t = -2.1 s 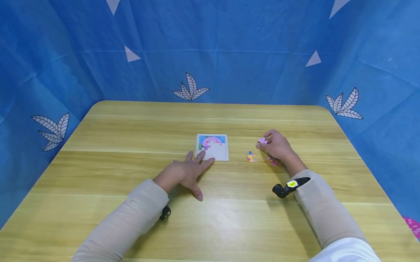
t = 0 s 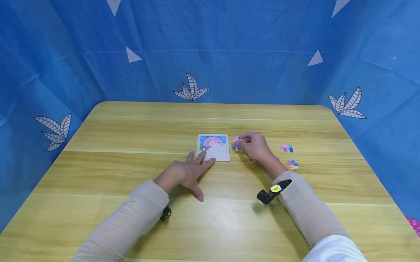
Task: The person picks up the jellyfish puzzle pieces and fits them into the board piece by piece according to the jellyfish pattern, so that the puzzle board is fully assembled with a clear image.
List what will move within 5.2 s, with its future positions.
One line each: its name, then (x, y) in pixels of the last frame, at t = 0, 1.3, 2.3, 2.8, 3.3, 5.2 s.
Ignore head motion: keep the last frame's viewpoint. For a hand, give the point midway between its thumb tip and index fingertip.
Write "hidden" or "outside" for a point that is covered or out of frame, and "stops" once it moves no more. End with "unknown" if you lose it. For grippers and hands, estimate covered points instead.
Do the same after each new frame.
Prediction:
pink center puzzle piece: (236, 142) (215, 145) (212, 146) stops
right hand: (238, 140) (217, 143) stops

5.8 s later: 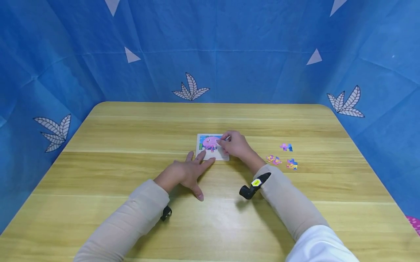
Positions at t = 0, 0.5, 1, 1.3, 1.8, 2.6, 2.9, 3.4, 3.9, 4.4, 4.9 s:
pink and blue edge puzzle piece: (286, 147) (286, 147) (286, 147) (286, 147) (287, 147) (287, 146) (287, 146) (285, 145) (285, 142) (281, 141) (271, 137)
right hand: (221, 142) (243, 134) (269, 131) (280, 133) (287, 141) (287, 145) (287, 146) (286, 145) (287, 142) (283, 139) (272, 136)

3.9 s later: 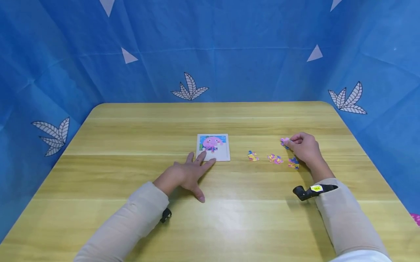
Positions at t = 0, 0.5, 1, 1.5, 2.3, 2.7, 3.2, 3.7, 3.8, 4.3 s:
pink and blue edge puzzle piece: (285, 141) (282, 140) (271, 137) (262, 138) (242, 142) (235, 144) (228, 144) (224, 144) stops
right hand: (288, 141) (284, 138) (273, 136) (262, 137) (243, 140) (236, 142) (230, 142) (225, 141) (224, 141) (222, 143)

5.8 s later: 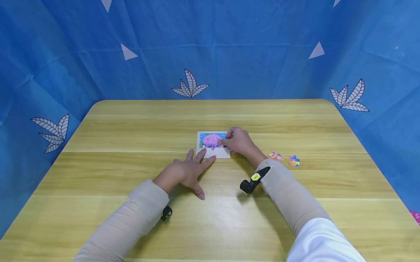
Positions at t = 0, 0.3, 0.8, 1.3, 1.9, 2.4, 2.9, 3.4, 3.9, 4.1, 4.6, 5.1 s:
yellow corner puzzle piece with blue tab: (253, 154) (253, 154) (253, 154) (253, 154) (253, 152) (252, 151) (251, 147) (243, 146) (224, 146) (217, 147) (208, 150) (204, 151)
right hand: (223, 141) (224, 140) (237, 136) (249, 146) (252, 153) (251, 153) (248, 148) (240, 144) (224, 142) (218, 143) (209, 146) (206, 149)

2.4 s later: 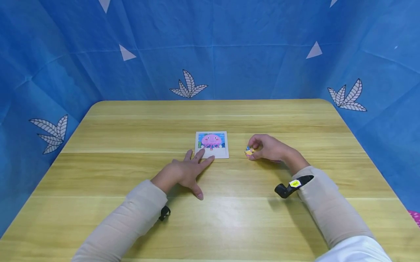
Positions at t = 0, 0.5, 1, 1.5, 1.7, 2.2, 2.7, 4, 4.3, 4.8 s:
yellow corner puzzle piece with blue tab: (250, 151) (249, 147) (241, 146) (222, 146) (216, 147) (206, 150) (203, 151) stops
right hand: (250, 153) (247, 148) (239, 144) (223, 142) (217, 143) (208, 146) (205, 149) (206, 151) (207, 150) (216, 143)

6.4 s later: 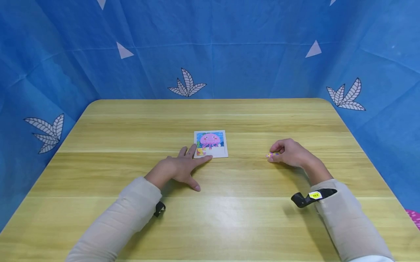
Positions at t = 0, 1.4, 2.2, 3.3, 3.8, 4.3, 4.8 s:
pink and yellow tentacle puzzle piece: (271, 156) (256, 150) (234, 145) (208, 150) stops
right hand: (270, 155) (256, 146) (236, 144) (211, 148) (212, 148) stops

